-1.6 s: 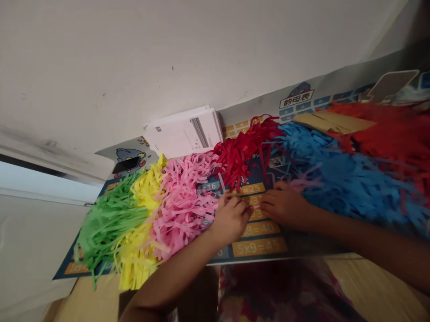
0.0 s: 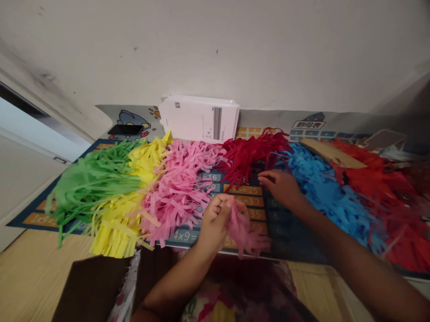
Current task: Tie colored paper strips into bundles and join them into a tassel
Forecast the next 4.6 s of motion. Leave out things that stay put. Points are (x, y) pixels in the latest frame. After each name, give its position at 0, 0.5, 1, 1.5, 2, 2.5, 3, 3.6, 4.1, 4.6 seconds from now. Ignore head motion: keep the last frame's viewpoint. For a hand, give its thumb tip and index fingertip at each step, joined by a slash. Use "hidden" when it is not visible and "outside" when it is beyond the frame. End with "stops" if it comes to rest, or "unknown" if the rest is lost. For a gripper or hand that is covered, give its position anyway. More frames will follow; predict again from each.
pink paper tassel: (242, 229) (232, 241) (246, 260) (248, 262) (249, 258) (252, 262) (258, 208) (263, 215) (280, 228) (269, 251)
left hand: (234, 201)/(236, 206) (236, 202)/(234, 205) (262, 225)/(264, 227) (266, 227)/(267, 230) (269, 231)/(266, 228) (274, 232)/(276, 230) (283, 230)/(293, 230) (302, 230)/(306, 232) (295, 231)/(291, 233) (275, 214)/(266, 210)
right hand: (259, 180)/(257, 182) (266, 172)/(262, 173) (272, 225)/(271, 221) (274, 226)/(274, 227) (269, 229)/(268, 226) (279, 232)/(275, 234) (295, 229)/(290, 229) (307, 234)/(302, 233) (413, 211)/(412, 218) (312, 222)/(307, 227)

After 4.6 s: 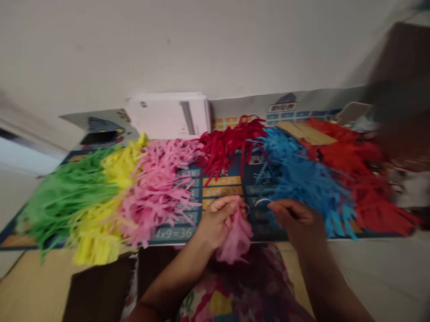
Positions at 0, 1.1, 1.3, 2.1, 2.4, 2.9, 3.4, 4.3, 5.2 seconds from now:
pink paper tassel: (235, 237) (204, 234) (206, 234) (210, 233) (209, 232) (209, 233) (214, 249) (219, 248) (219, 246)
white string: (263, 200) (225, 200) (225, 203) (227, 207) (228, 203) (228, 204) (229, 208) (244, 210) (242, 209)
left hand: (239, 201)/(235, 198) (203, 204)/(203, 205) (206, 203)/(207, 205) (210, 203)/(210, 204) (209, 202)/(209, 205) (209, 202)/(210, 204) (229, 219)/(222, 214) (229, 215)/(226, 211) (228, 208)/(229, 211)
right hand: (275, 203)/(274, 208) (227, 207)/(228, 213) (227, 213)/(224, 216) (230, 213)/(229, 216) (233, 209)/(232, 214) (231, 209)/(229, 213) (227, 212)/(225, 206) (245, 213)/(241, 214) (240, 213)/(238, 211)

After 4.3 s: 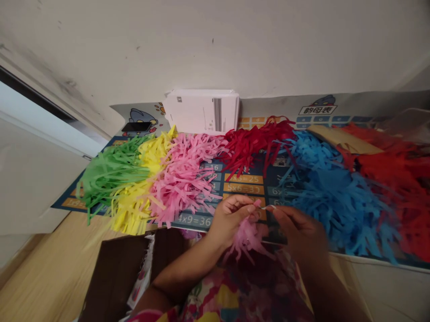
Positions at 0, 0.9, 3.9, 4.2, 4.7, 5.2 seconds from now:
pink paper tassel: (247, 236) (248, 235) (234, 254) stops
yellow paper tassel: hidden hidden (231, 173) (243, 191) (238, 185) (244, 192)
white string: (269, 207) (267, 207) hidden (376, 232) stops
left hand: (259, 207)/(253, 205) (257, 201)/(255, 206) (239, 197)/(241, 197) (242, 212)/(244, 211) (223, 198)/(229, 197) (252, 208)/(255, 204)
right hand: (273, 209)/(266, 211) (266, 209)/(262, 208) (254, 226)/(250, 229) (263, 240)/(256, 238) (228, 215)/(222, 203) unknown

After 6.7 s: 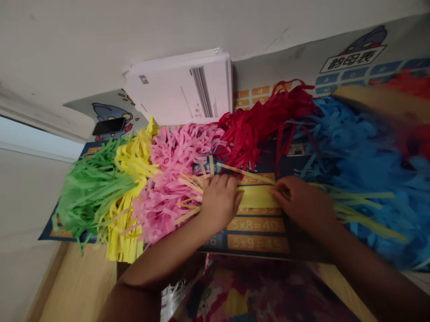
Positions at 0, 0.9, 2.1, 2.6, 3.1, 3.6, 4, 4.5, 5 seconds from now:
yellow paper tassel: (257, 197) (254, 190) (255, 190) (258, 192) (253, 187) (253, 188) (255, 187) (254, 184) (250, 187)
left hand: (241, 192)/(239, 186) (238, 197)/(241, 195) (238, 188)/(235, 186) (251, 199)/(245, 195) (239, 191)/(237, 191) (237, 187)/(235, 183) (248, 195)/(243, 196) (248, 188)/(243, 191) (238, 187)/(237, 187)
right hand: (275, 189)/(278, 189) (270, 196)/(270, 198) (273, 185)/(276, 189) (269, 190)/(271, 193) (270, 186)/(270, 188) (272, 185)/(273, 187) (266, 189)/(267, 193) (257, 191)/(260, 187) (265, 184)/(267, 185)

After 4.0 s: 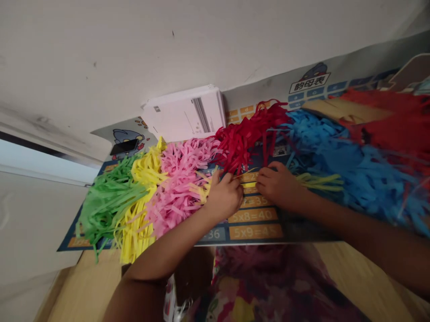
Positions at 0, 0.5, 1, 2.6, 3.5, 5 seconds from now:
yellow paper tassel: (249, 184) (248, 182) (246, 186) (289, 273) (251, 216) (233, 232)
left hand: (243, 191)/(239, 193) (243, 186)/(239, 189) (235, 186)/(235, 187) (282, 244)/(288, 241) (252, 211)/(252, 210) (241, 197)/(242, 200)

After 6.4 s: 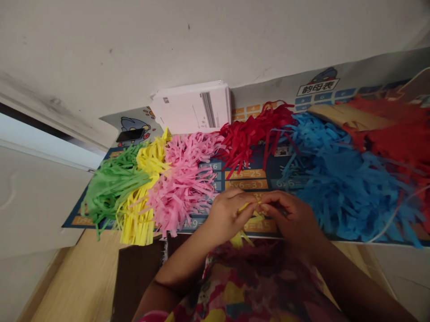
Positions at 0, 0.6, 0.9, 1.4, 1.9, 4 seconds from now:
white string: (396, 210) (396, 210) (396, 210) (396, 210) (396, 210) outside
left hand: (255, 204)/(258, 204) (257, 206)/(259, 206) (260, 206)/(260, 208) (267, 214)/(266, 207) (262, 208)/(269, 212) (251, 200)/(246, 197)
right hand: (262, 203)/(261, 207) (267, 206)/(263, 208) (269, 205)/(265, 208) (269, 207)/(264, 212) (275, 207)/(270, 210) outside

